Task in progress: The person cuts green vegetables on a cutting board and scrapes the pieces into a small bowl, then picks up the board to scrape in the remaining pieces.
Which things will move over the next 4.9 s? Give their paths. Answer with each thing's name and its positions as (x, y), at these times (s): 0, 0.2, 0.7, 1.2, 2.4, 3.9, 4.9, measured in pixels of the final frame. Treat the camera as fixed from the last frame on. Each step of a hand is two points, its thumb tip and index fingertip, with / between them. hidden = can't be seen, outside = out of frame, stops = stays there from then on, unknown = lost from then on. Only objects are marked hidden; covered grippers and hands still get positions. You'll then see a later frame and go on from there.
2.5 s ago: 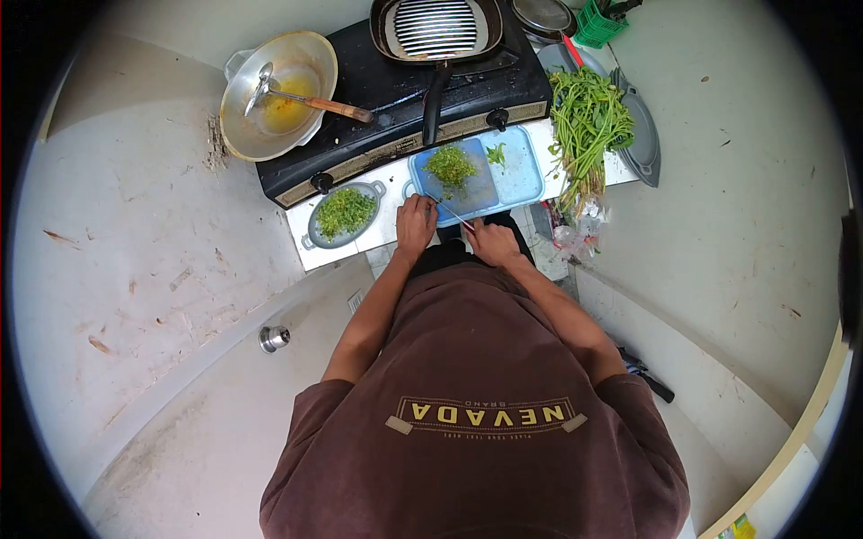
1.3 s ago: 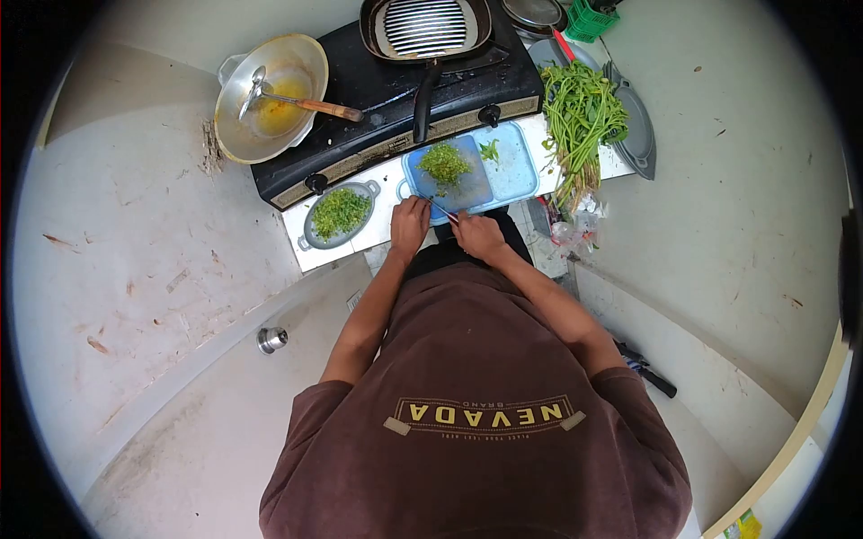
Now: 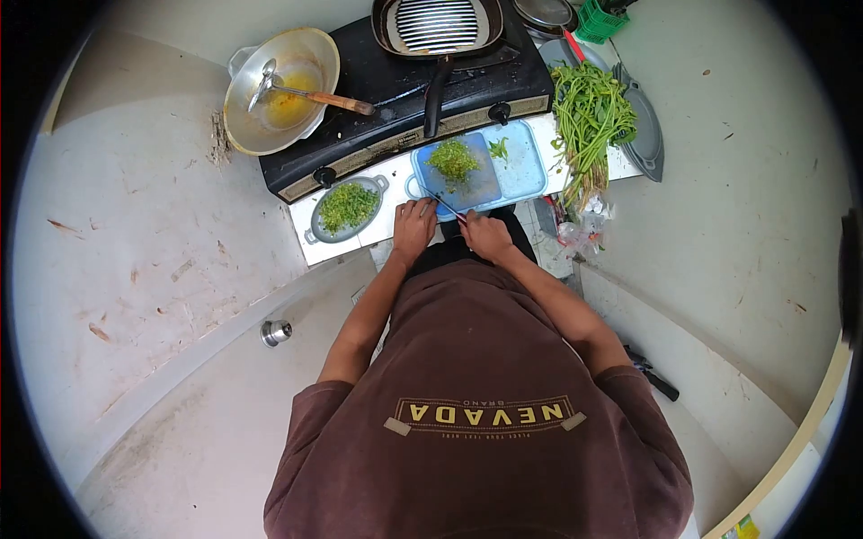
knife with dark red handle: (452, 209) (449, 208) (455, 206) (458, 203) (535, 195) (566, 206) (571, 209)
left hand: (433, 215)/(435, 201) (432, 218)/(435, 202) (430, 224)/(437, 202) (430, 219)/(435, 201) (493, 161)/(500, 153) (499, 151)/(499, 148) (500, 164)/(513, 163)
right hand: (461, 225)/(472, 221) (460, 223)/(472, 219) (463, 223)/(475, 218) (467, 217)/(479, 213) (537, 211)/(545, 216) (564, 211)/(567, 217) (568, 213)/(571, 220)

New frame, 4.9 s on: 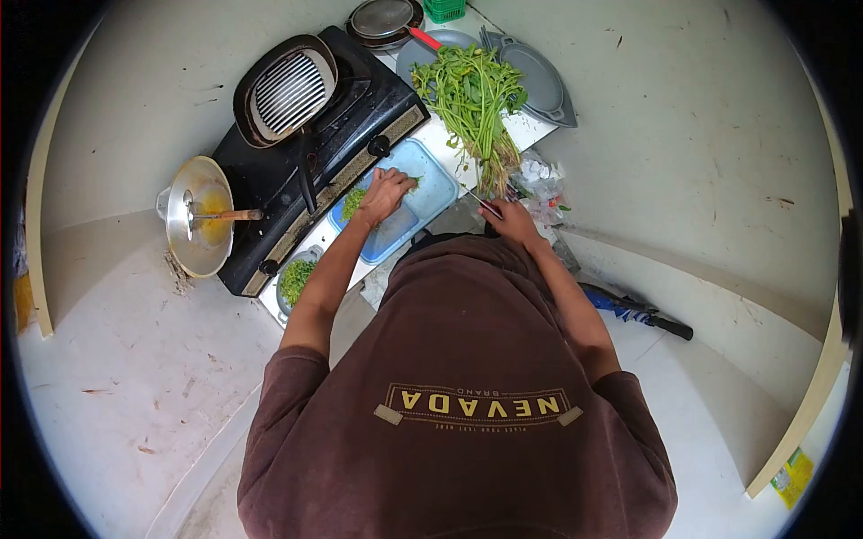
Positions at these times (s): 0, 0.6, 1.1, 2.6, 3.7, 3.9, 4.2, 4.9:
knife with dark red handle: (484, 203) (486, 205) (474, 198) (421, 184) (385, 179) (388, 178) (386, 179) (399, 233)
small leafy green sprig: (410, 183) (403, 179) (399, 177) (407, 227) (391, 223) (394, 225) (397, 227) (364, 252)
left hand: (401, 192)/(413, 186) (407, 180)/(411, 174) (391, 173)/(394, 171) (404, 222)/(405, 221) (382, 221)/(386, 220) (385, 221)/(388, 222) (385, 225)/(387, 224) (364, 251)/(363, 247)
right hand: (480, 210)/(492, 213) (481, 211)/(491, 212) (469, 203)/(479, 208) (407, 220)/(415, 214) (383, 213)/(389, 208) (386, 212)/(391, 208) (384, 214)/(387, 208) (411, 244)/(423, 237)

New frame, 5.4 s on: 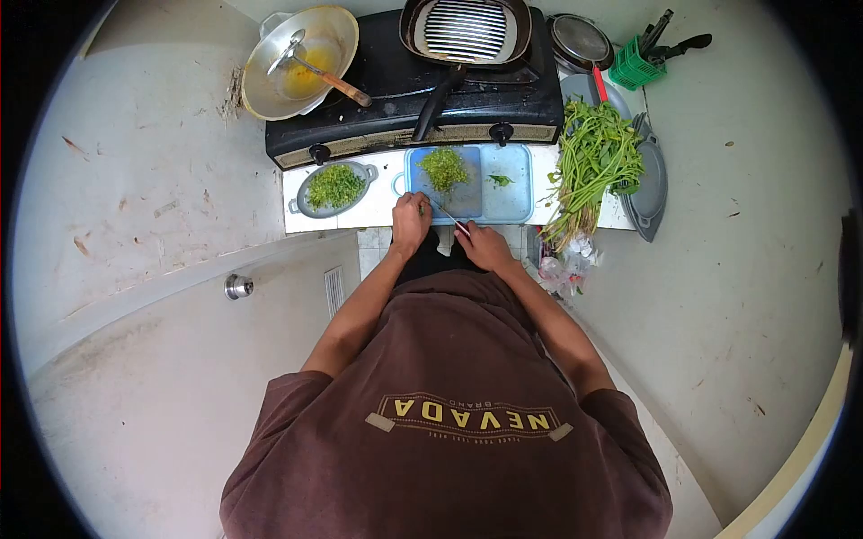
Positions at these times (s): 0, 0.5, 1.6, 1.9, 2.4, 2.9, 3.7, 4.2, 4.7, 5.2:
knife with dark red handle: (453, 220) (451, 214) (446, 215) (440, 213) (440, 210) (441, 211) (437, 212) (438, 213) (441, 208) (434, 214)
right hand: (457, 233)/(470, 233) (456, 228)/(468, 229) (449, 230)/(461, 229) (445, 226)/(458, 226) (446, 228)/(459, 227) (447, 227)/(460, 227) (440, 226)/(454, 226) (441, 227)/(454, 227) (444, 223)/(458, 223) (435, 225)/(448, 222)

